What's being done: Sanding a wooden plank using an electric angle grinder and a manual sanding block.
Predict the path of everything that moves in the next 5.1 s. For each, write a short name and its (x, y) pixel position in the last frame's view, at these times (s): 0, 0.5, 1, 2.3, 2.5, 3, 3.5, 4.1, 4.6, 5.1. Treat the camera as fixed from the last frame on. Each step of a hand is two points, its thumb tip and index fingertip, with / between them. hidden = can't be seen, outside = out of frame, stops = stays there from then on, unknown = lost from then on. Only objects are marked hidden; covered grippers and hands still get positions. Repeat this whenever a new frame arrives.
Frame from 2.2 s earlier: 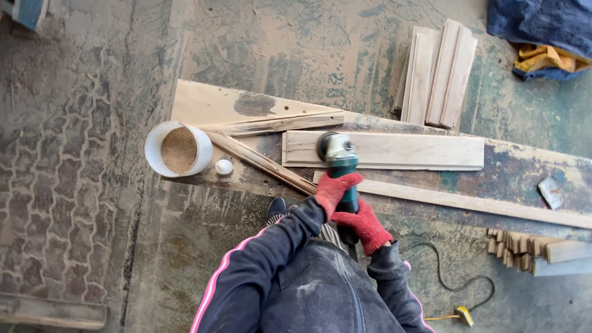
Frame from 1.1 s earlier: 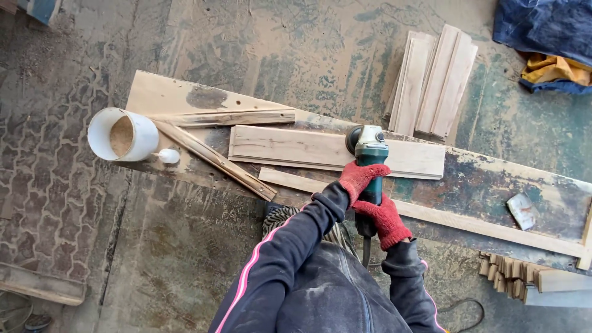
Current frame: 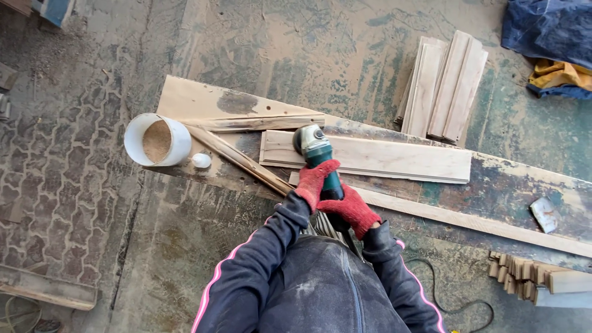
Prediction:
teal angle grinder: (322, 168) (386, 177) (332, 171) (406, 182) (388, 181) (316, 173) (366, 182) (323, 188) (349, 190) (377, 190)
left hand: (341, 164)/(328, 162) (406, 181)/(391, 174) (352, 169)/(339, 164) (427, 189)/(411, 180) (409, 187)/(394, 180) (339, 173)/(325, 169) (381, 183)/(373, 176) (337, 190)/(334, 179) (368, 191)/(357, 183) (407, 201)/(386, 191)
right hand: (312, 210)/(325, 198) (360, 212)/(373, 209) (322, 214)/(334, 202) (380, 219)/(392, 215) (369, 222)/(380, 214) (311, 217)/(322, 201) (405, 184)/(405, 190) (466, 146)/(471, 159) (455, 185)/(466, 199) (358, 236)/(379, 215)

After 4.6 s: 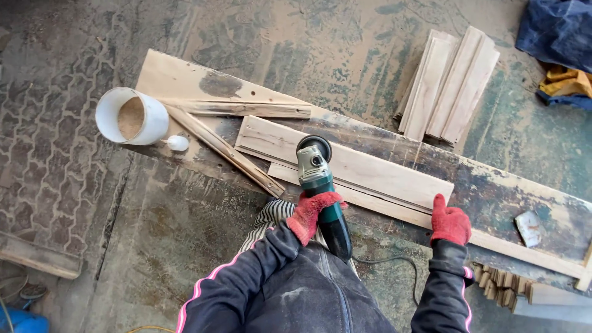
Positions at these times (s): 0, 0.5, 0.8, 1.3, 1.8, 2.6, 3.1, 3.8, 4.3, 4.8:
teal angle grinder: (323, 194) (350, 197) (346, 197) (333, 192) (336, 191) (314, 188) (318, 190) (305, 185) (295, 180) (300, 179)
left hand: (340, 198)/(333, 187) (376, 213)/(359, 199) (369, 213)/(354, 199) (352, 205)/(340, 195) (352, 204)/(340, 193) (329, 203)/(321, 191) (329, 204)/(323, 192) (324, 197)/(315, 187) (316, 192)/(304, 185) (318, 193)/(306, 183)
right hand: (435, 198)/(445, 212) (325, 242)/(351, 222) (319, 239)/(346, 227) (307, 232)/(332, 223) (306, 229)/(330, 221) (283, 226)/(309, 220) (284, 220)/(309, 219) (276, 224)/(302, 215) (270, 222)/(295, 210) (269, 219)/(295, 208)

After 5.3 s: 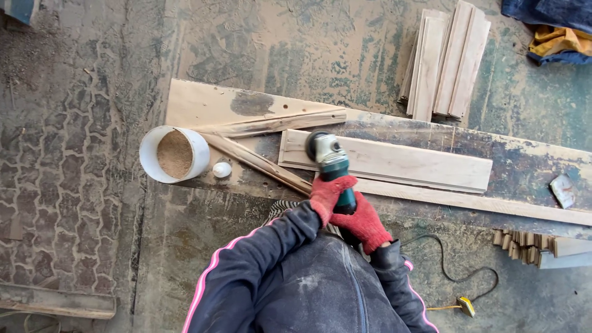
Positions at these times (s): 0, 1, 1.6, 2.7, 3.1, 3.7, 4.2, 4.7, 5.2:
teal angle grinder: (335, 174) (307, 163) (383, 175) (308, 177) (358, 178) (308, 179) (327, 177) (325, 174) (383, 184)
left hand: (358, 180)/(341, 172) (330, 166)/(315, 164) (403, 185)/(386, 173) (333, 182)/(315, 179) (380, 192)/(364, 181) (330, 183)/(313, 181) (349, 186)/(332, 178) (345, 179)/(328, 174) (408, 195)/(389, 183)
right hand: (324, 219)/(339, 201) (298, 210)/(316, 191) (358, 212)/(374, 203) (306, 224)/(321, 202) (339, 225)/(357, 211) (307, 225)/(324, 203) (314, 226)/(331, 206) (320, 221)/(336, 201) (359, 218)/(375, 208)

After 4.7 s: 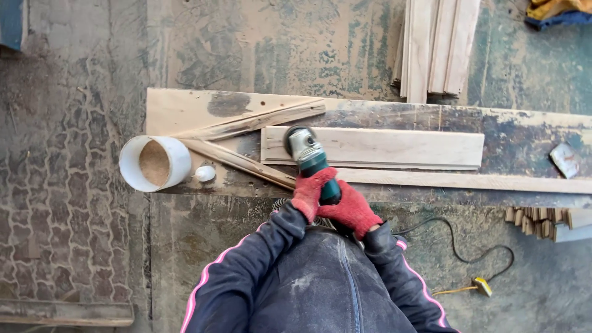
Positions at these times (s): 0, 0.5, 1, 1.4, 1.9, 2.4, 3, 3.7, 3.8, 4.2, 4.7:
teal angle grinder: (314, 167) (373, 171) (307, 159) (341, 165) (350, 169) (400, 172) (327, 171) (360, 165) (355, 160) (398, 162) (382, 165)
left hand: (335, 170)/(320, 167) (397, 180)/(379, 170) (328, 158)/(311, 157) (358, 170)/(344, 164) (376, 178)/(356, 173) (426, 183)/(402, 172) (350, 167)/(326, 170) (385, 169)/(366, 162) (380, 165)/(360, 160) (418, 162)/(397, 155) (401, 165)/(381, 157)
right hand: (311, 214)/(327, 193) (351, 208)/(368, 196) (303, 205)/(318, 183) (330, 210)/(344, 191) (339, 215)/(355, 199) (377, 212)/(390, 201) (331, 216)/(342, 190) (346, 206)/(359, 193) (343, 206)/(356, 191) (384, 199)/(395, 187) (369, 205)/(380, 189)

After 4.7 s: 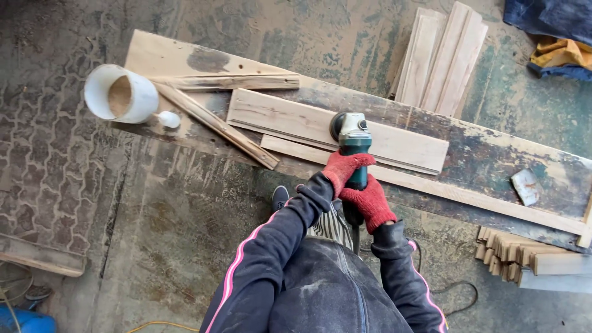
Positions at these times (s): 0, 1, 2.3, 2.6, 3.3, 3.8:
teal angle grinder: (353, 156) (380, 164) (541, 254) (562, 208) (563, 206) (568, 183)
wide grooved wooden plank: (335, 131) (335, 131) (335, 131) (336, 120) (420, 122) (411, 119)
left hand: (373, 161)/(359, 154) (399, 173)/(386, 161) (526, 280)/(521, 251) (363, 144)/(345, 115) (414, 153)/(399, 121) (379, 105)/(356, 79)
right hand: (332, 193)/(350, 184) (348, 195)/(368, 189) (461, 285)/(470, 251) (513, 231)/(529, 227) (534, 218)/(552, 223) (513, 182)/(538, 171)

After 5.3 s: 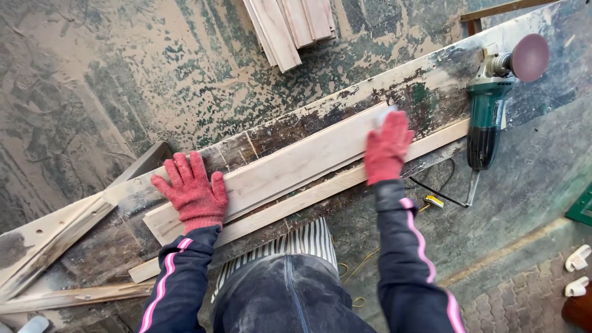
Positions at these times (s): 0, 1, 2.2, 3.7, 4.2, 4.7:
wide grooved wooden plank: (272, 173) (278, 170) (277, 162) (281, 162) (284, 161) (287, 161)
small gray sanding block: (388, 117) (338, 165) (387, 135) (391, 133) (364, 135) (377, 123)
left hand: (221, 174)/(194, 153) (222, 169)/(200, 147) (221, 168)/(200, 147) (225, 167)/(204, 146) (228, 165)/(206, 145) (233, 165)/(211, 146)
right hand: (361, 137)/(376, 124) (328, 173)/(350, 153) (364, 148)/(386, 132) (372, 145)/(388, 130) (344, 149)/(362, 130) (336, 141)/(344, 126)

